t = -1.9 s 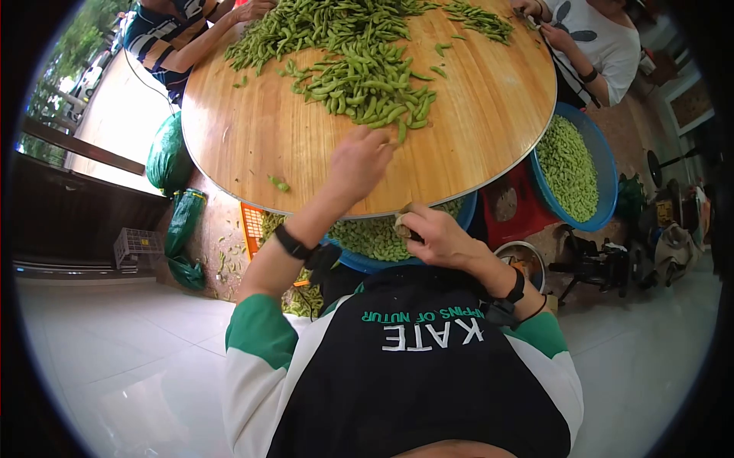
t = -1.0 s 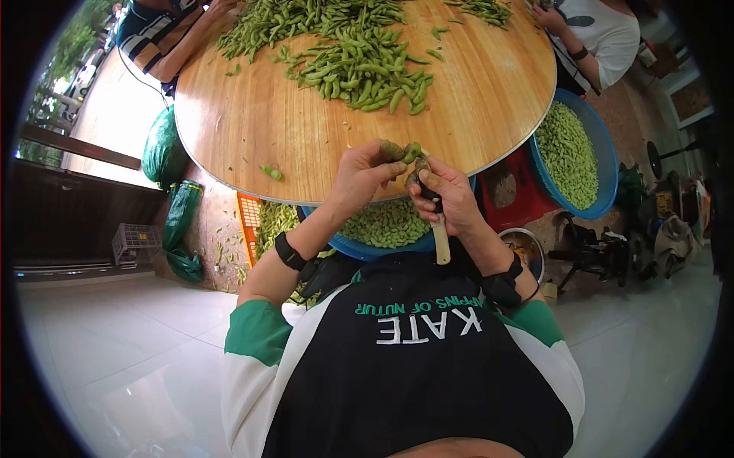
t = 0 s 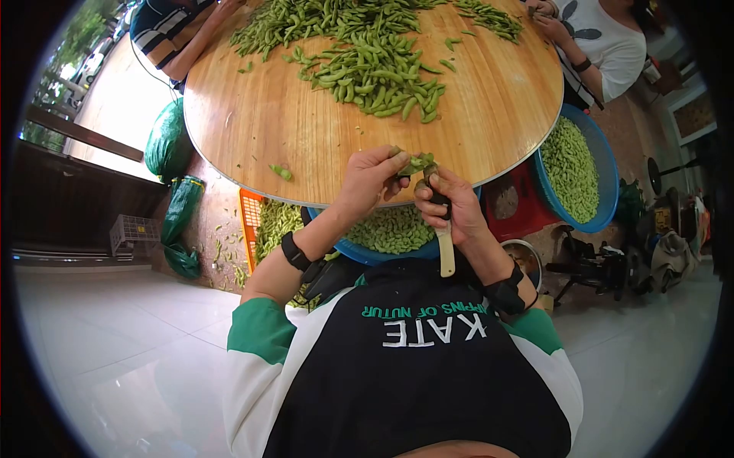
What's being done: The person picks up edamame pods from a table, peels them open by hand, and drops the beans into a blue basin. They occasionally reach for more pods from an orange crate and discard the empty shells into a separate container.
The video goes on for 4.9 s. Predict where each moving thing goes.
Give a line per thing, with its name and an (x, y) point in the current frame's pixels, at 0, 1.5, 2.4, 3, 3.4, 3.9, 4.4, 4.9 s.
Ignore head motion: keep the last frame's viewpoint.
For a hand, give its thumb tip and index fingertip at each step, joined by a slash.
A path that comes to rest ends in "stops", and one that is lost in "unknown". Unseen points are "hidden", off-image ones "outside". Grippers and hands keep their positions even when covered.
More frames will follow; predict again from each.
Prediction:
small knife with cream handle: (443, 230) (452, 237) (450, 226) (452, 226) (453, 224) (445, 223) (456, 217) (447, 227)
green edamame pod: (417, 164) (421, 184) (419, 192) (421, 185) (418, 193) hidden hidden hidden
green edamame pod: hidden hidden hidden hidden hidden hidden (403, 115) (424, 162)
left hand: (404, 158)/(408, 166) (416, 186)/(420, 186) (414, 185)/(416, 189) (413, 192)/(420, 183) (413, 199)/(408, 194) (368, 143)/(365, 137) (398, 121)/(394, 116) (413, 168)/(417, 168)
right hand: (439, 177)/(429, 174) (439, 195)/(423, 179) (424, 211)/(416, 184) (430, 189)/(431, 185) (430, 205)/(433, 194) (421, 217)/(414, 208) (448, 177)/(436, 162) (441, 183)/(423, 167)

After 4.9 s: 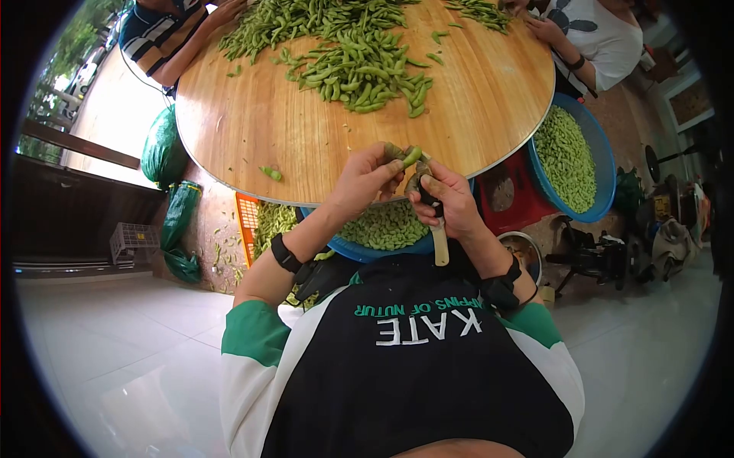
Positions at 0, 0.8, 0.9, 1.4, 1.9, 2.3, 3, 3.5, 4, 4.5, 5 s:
small knife with cream handle: (436, 221) (439, 227) (438, 227) (441, 198) (433, 185) (421, 201) (426, 221) (446, 217) (431, 213) (429, 220) (436, 225)
green edamame pod: (411, 157) (411, 164) (412, 162) (417, 166) (413, 185) (400, 190) hidden hidden hidden hidden hidden
left hand: (399, 163)/(404, 163) (406, 170)/(403, 161) (405, 171)/(401, 161) (405, 179)/(405, 174) (405, 197)/(401, 191) (392, 192)/(397, 185) (321, 215)/(315, 209) (362, 114)/(364, 106) (395, 148)/(395, 150) (397, 162)/(399, 165) (399, 158)/(404, 163)
right hand: (428, 177)/(410, 161) (431, 172)/(424, 173) (430, 173)/(423, 172) (419, 172)/(421, 157) (421, 186)/(422, 172) (414, 198)/(419, 190) (405, 221)/(411, 214) (431, 188)/(417, 178) (422, 166)/(405, 154) (421, 174)/(404, 160) (431, 169)/(414, 164)

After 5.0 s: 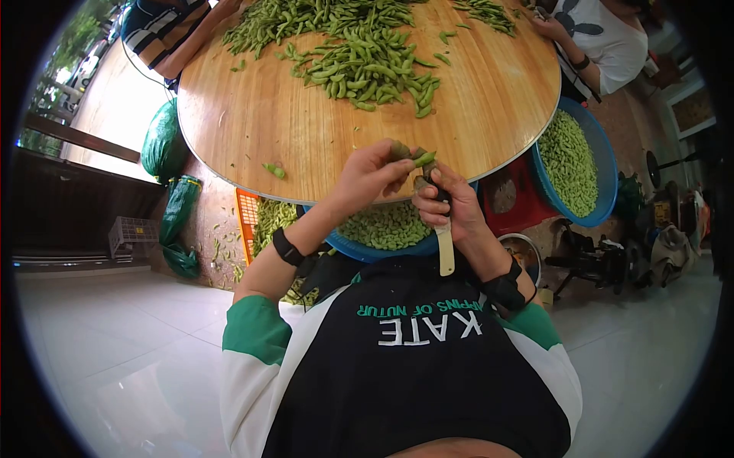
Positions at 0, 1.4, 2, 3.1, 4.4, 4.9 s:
small knife with cream handle: (443, 228) (445, 190) (454, 201) (441, 214) (442, 228) (440, 227)
green edamame pod: (423, 159) (422, 190) (425, 206) (294, 187) stops
green edamame pod: hidden hidden hidden (388, 127) (417, 161) (418, 161)
left hand: (407, 159)/(411, 164) (416, 193)/(415, 190) (403, 214)/(413, 202) (386, 141)/(379, 130) (410, 177)/(410, 176) (407, 168)/(405, 174)
right hand: (439, 171)/(423, 166) (431, 182)/(436, 168) (441, 198)/(446, 191) (431, 173)/(416, 154) (436, 174)/(419, 166) (435, 176)/(428, 175)

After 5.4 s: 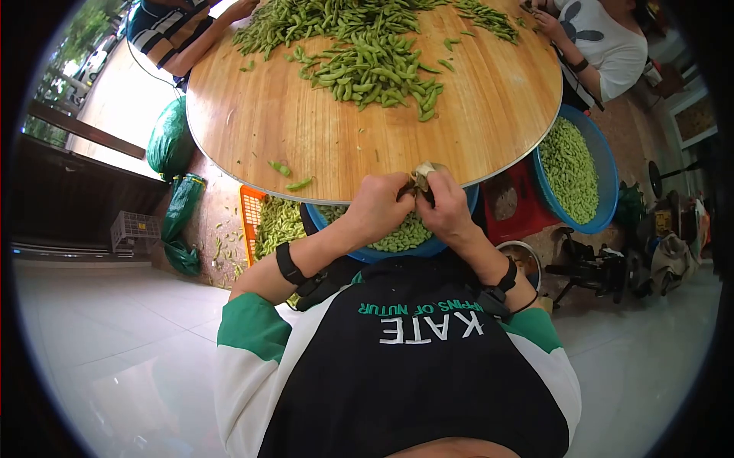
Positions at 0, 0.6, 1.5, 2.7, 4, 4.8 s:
small knife with cream handle: (430, 200) (427, 223) (432, 219) (435, 221) stops
green edamame pod: hidden hidden (406, 158) (413, 169) (415, 176) (413, 175)
left hand: (409, 193)/(403, 190) (366, 141)/(357, 136) (393, 167)/(401, 159) (405, 168)/(412, 169) (405, 176)/(407, 180) (413, 188)/(418, 178)
right hand: (420, 190)/(424, 174) (408, 225)/(409, 207) (425, 172)/(407, 155) (428, 179)/(410, 165) (416, 193)/(408, 172) (421, 189)/(414, 183)

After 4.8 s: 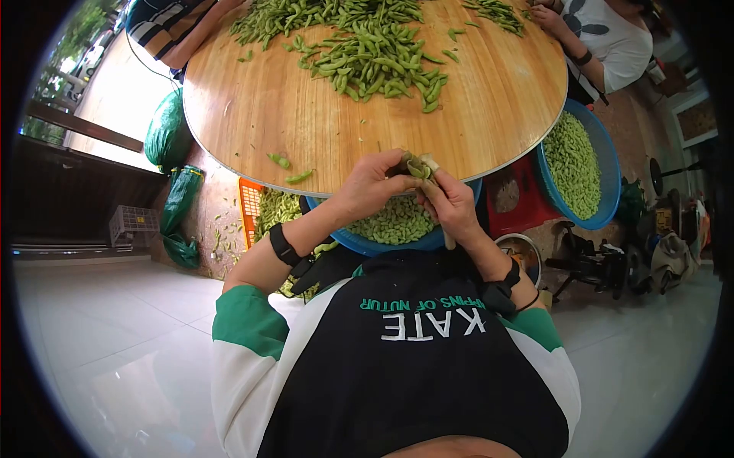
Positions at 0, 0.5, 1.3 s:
left hand: (417, 182)/(422, 172) (413, 184)/(414, 182) (408, 179)/(411, 184)

